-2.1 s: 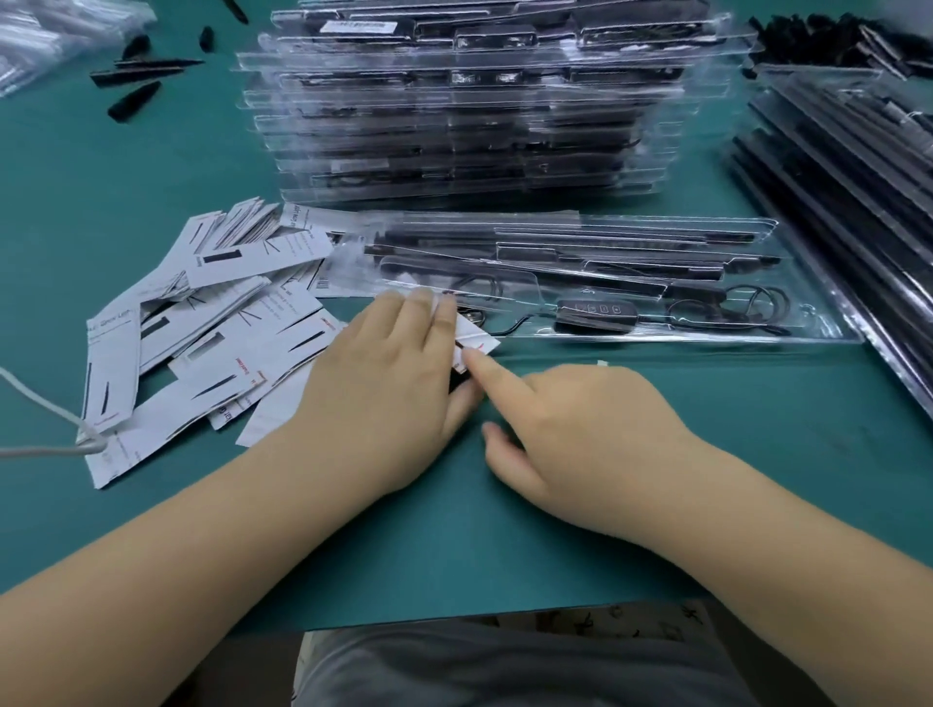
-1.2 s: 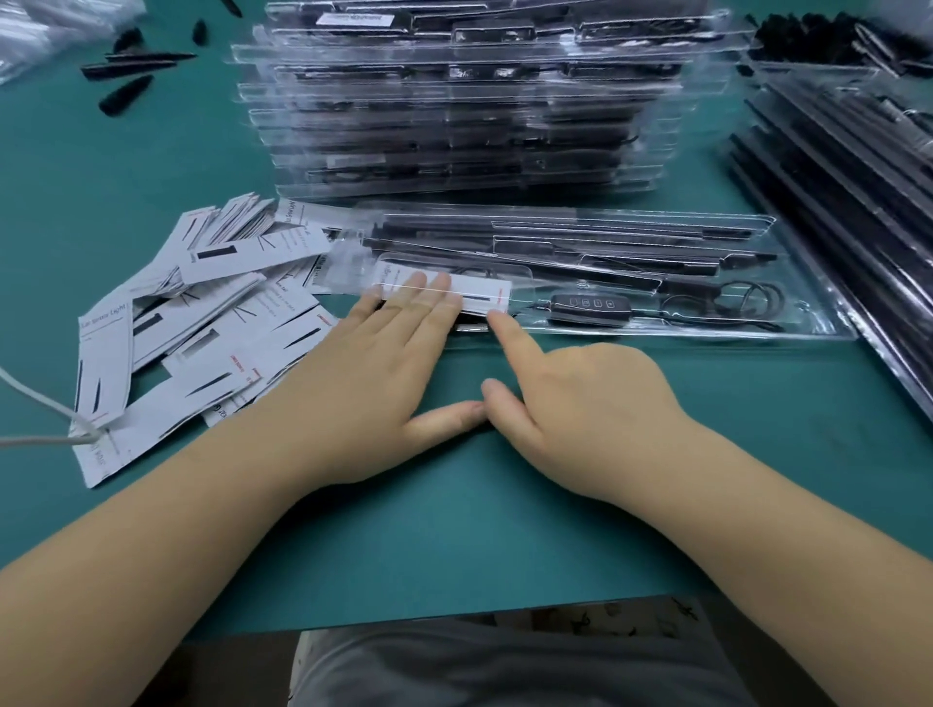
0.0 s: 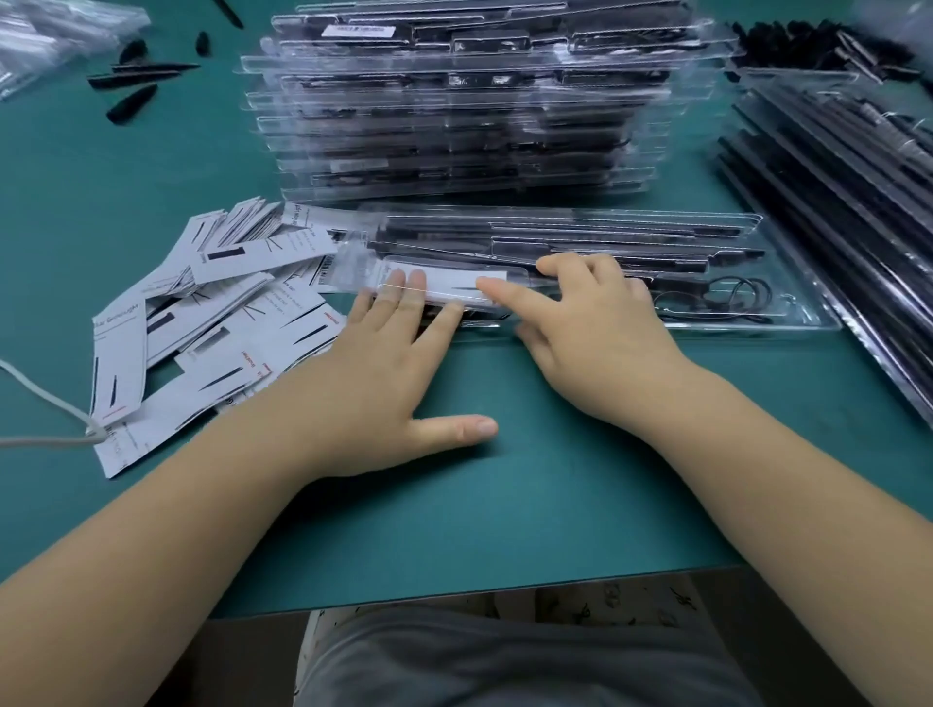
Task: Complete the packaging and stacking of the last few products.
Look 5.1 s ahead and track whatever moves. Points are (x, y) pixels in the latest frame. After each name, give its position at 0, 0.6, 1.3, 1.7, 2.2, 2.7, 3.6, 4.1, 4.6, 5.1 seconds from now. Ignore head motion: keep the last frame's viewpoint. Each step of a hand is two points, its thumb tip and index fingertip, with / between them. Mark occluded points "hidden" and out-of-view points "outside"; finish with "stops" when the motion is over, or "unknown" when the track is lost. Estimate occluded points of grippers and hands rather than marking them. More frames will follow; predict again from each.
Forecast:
white printed product card: (442, 284) (423, 284) (445, 290) (437, 296) (411, 310) (430, 304) (444, 297) (448, 294) (446, 285) (444, 287)
left hand: (492, 423)/(466, 280) (490, 412)/(458, 296) (471, 417)/(512, 311) (503, 418)/(493, 301) (381, 302)/(379, 281) (376, 326)/(366, 325) (372, 305)/(362, 302) (407, 326)/(405, 286) (369, 300)/(368, 279) (361, 291)/(373, 292)
right hand: (519, 314)/(480, 263) (512, 314)/(482, 267) (509, 319)/(493, 280) (498, 303)/(495, 303) (457, 308)/(475, 298) (500, 258)/(506, 274) (488, 287)/(484, 287) (488, 285)/(482, 284) (486, 288)/(482, 291) (469, 316)/(449, 291)

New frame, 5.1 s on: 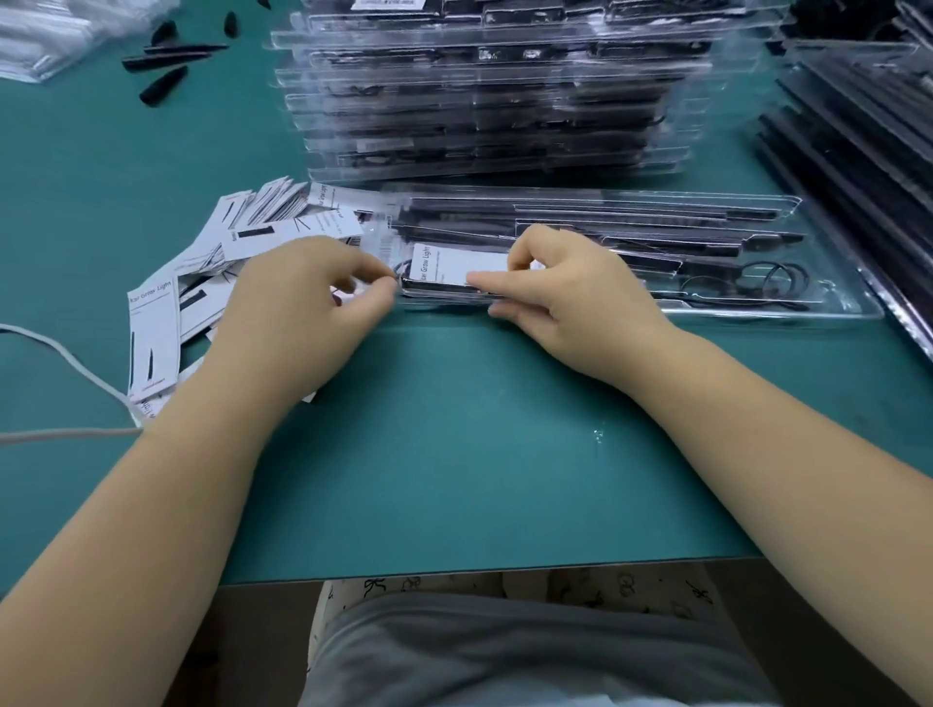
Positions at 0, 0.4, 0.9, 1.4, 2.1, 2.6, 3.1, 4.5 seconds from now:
clear blister pack with black grow light: (615, 252) (602, 256) (591, 247) (594, 245) (603, 254) (602, 252) (606, 251) (597, 250)
left hand: (386, 270)/(398, 272) (352, 241)/(352, 260) (329, 254)/(376, 259) (349, 235)/(390, 252) (364, 255)/(395, 252) (406, 269)/(408, 256) (373, 256)/(387, 269) (379, 260)/(368, 286)
right hand: (494, 298)/(474, 272) (502, 288)/(480, 274) (501, 281)/(483, 265) (501, 279)/(483, 263) (508, 285)/(484, 272) (491, 304)/(484, 267) (492, 284)/(479, 259) (493, 295)/(475, 263)

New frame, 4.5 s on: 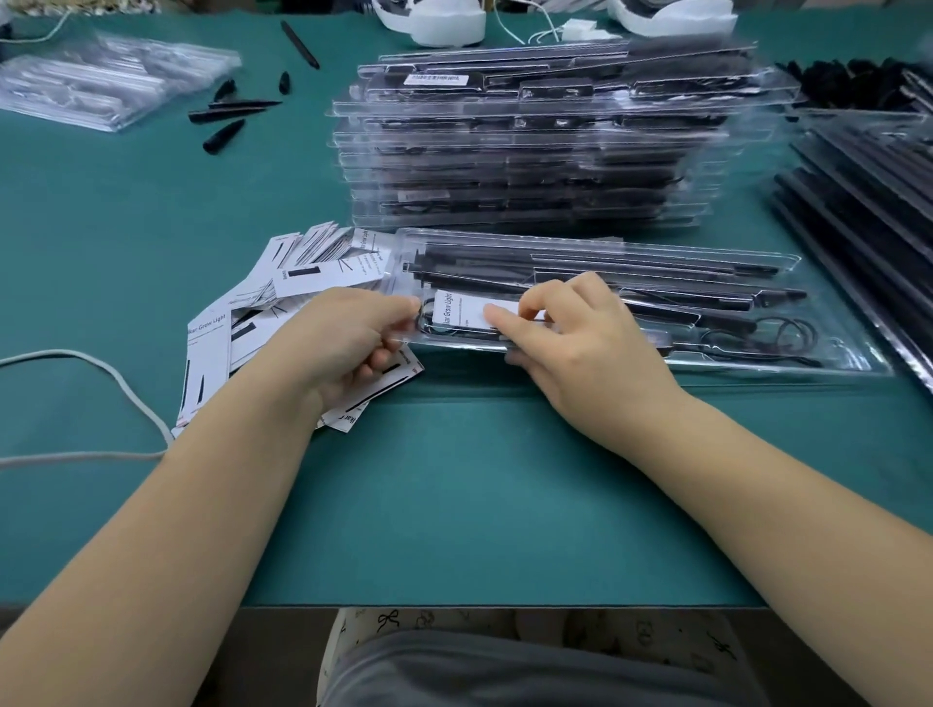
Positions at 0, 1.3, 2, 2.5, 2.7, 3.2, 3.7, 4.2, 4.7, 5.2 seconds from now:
clear blister pack with black grow light: (620, 297) (637, 297) (645, 165) (624, 286) (610, 337) (610, 347) (595, 363) (606, 368) (589, 391) (589, 391)
white printed product card: (485, 312) (491, 311) (453, 121) (499, 222) hidden hidden hidden (477, 291) hidden hidden
left hand: (415, 301)/(405, 325) (434, 304)/(433, 332) (376, 144)/(373, 149) (383, 206)/(383, 222) (398, 247)/(407, 261) (396, 256)/(410, 261) (392, 263)/(403, 261) (380, 257)/(380, 285) (346, 247)/(304, 293) (515, 299)/(494, 273)
right hand: (521, 337)/(505, 307) (538, 323)/(498, 290) (500, 171)/(472, 120) (457, 212)/(479, 206) (418, 241)/(474, 279) (401, 245)/(449, 270) (372, 260)/(406, 260) (510, 224)/(504, 236) (498, 288)/(497, 256) (494, 273)/(494, 268)

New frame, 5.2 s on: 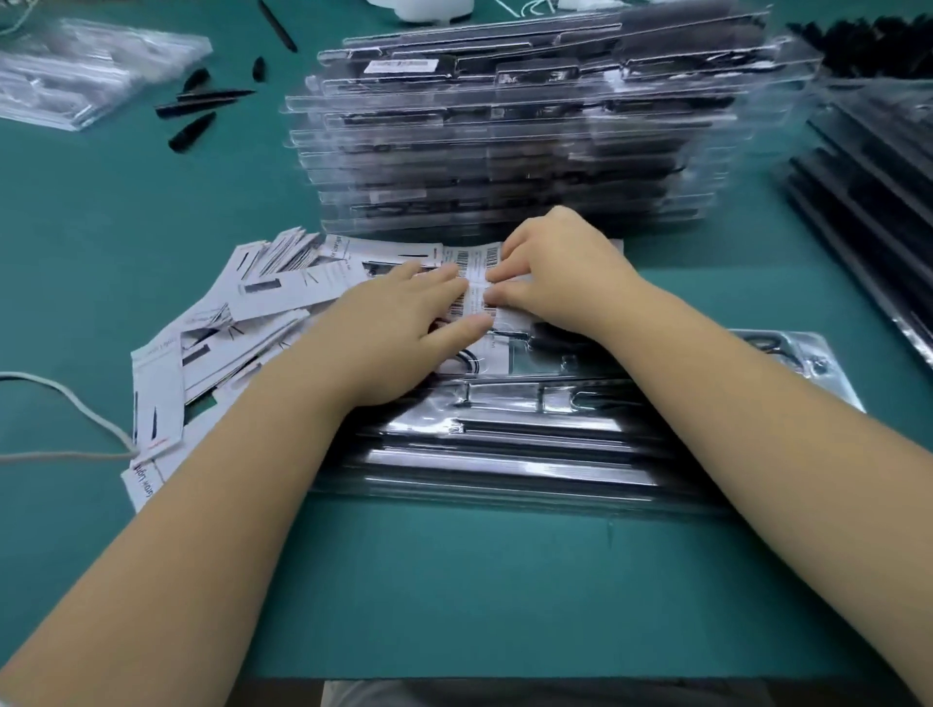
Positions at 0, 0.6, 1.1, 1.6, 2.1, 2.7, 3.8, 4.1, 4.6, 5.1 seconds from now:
left hand: (494, 318)/(477, 281) (500, 314)/(470, 290) (491, 316)/(462, 298) (489, 318)/(466, 293) (488, 319)/(467, 291) (488, 318)/(462, 298) (489, 316)/(456, 304) (489, 317)/(459, 300) (491, 318)/(453, 306) (492, 316)/(457, 313)
right hand: (476, 282)/(477, 274) (481, 282)/(480, 288) (476, 299)/(504, 309) (470, 294)/(500, 295) (475, 300)/(509, 314) (473, 297)/(505, 296) (472, 301)/(487, 308) (484, 293)/(520, 298) (487, 278)/(493, 277) (492, 275)/(499, 293)

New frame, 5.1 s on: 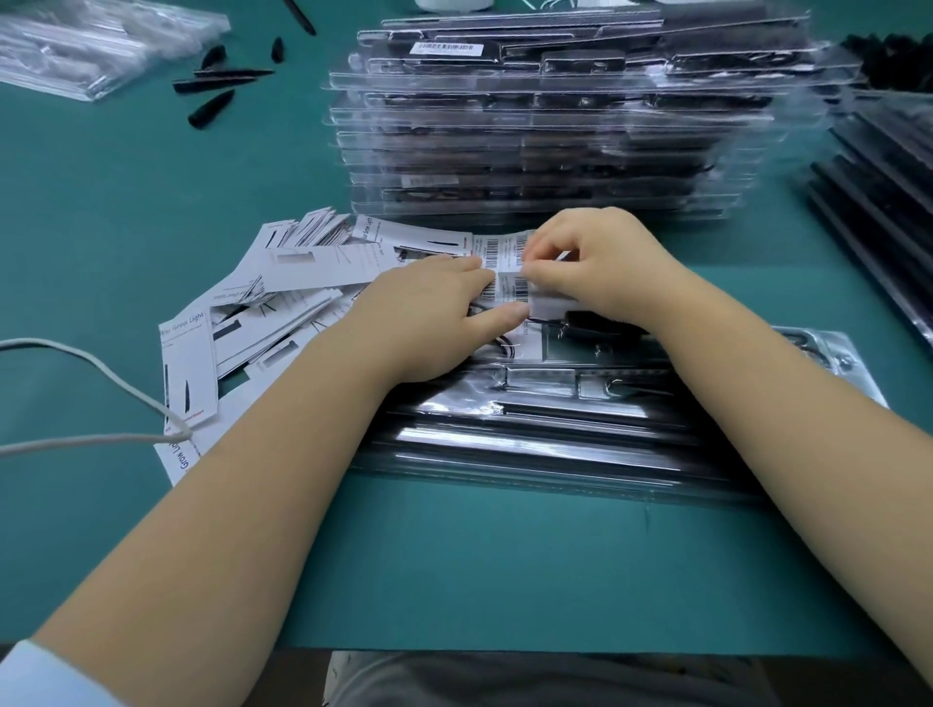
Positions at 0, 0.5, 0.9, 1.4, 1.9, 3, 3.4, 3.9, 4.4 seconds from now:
small white barcode sticker: (515, 286) (521, 280) (552, 221) (801, 296) (749, 342) (745, 347) (743, 349) (735, 354) (762, 359)
left hand: (528, 301)/(485, 300) (529, 319)/(485, 306) (522, 327)/(474, 318) (518, 328)/(491, 301) (712, 321)/(711, 314) (695, 332)/(713, 345) (716, 347)/(701, 354) (684, 343)/(703, 355) (720, 368)/(728, 365)
right hand: (524, 263)/(529, 281) (504, 296)/(517, 287) (555, 213)/(558, 226) (784, 269)/(797, 284) (743, 308)/(769, 342) (730, 328)/(770, 379) (737, 325)/(773, 268) (747, 410)/(726, 308) (798, 390)/(810, 293)

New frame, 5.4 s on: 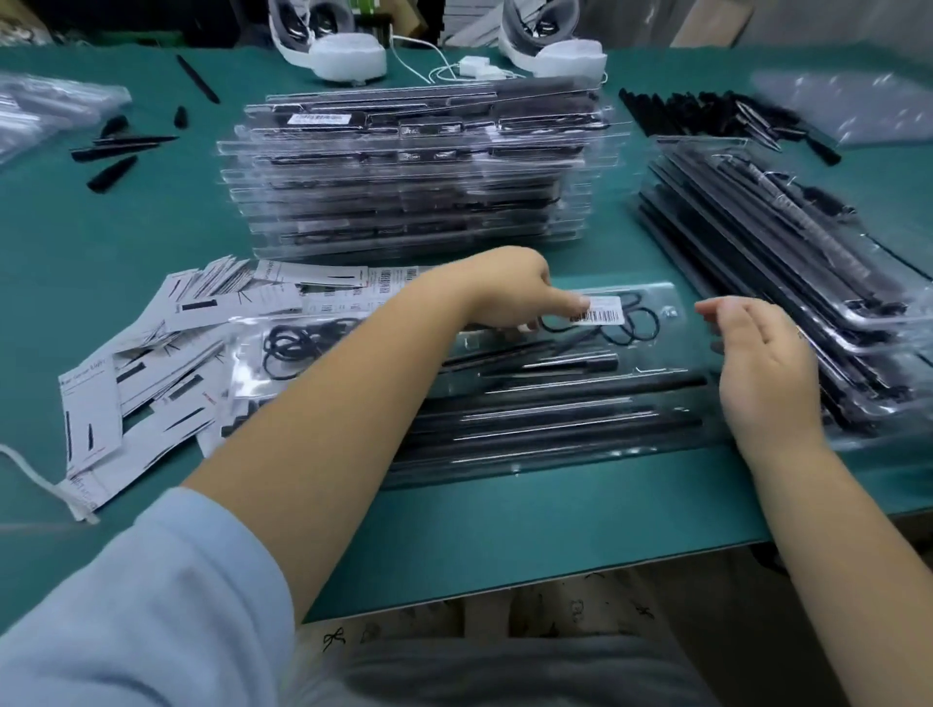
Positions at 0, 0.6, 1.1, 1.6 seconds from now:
clear blister pack with black grow light: (474, 385) (451, 138) (374, 64) (396, 50)
white printed product card: hidden (469, 284) (541, 117) (500, 89)
small white barcode sticker: (598, 311) outside (237, 56) (297, 82)
right hand: (727, 297)/(695, 301) (603, 373)/(599, 349) (618, 147)/(612, 134) (622, 89)/(608, 107)

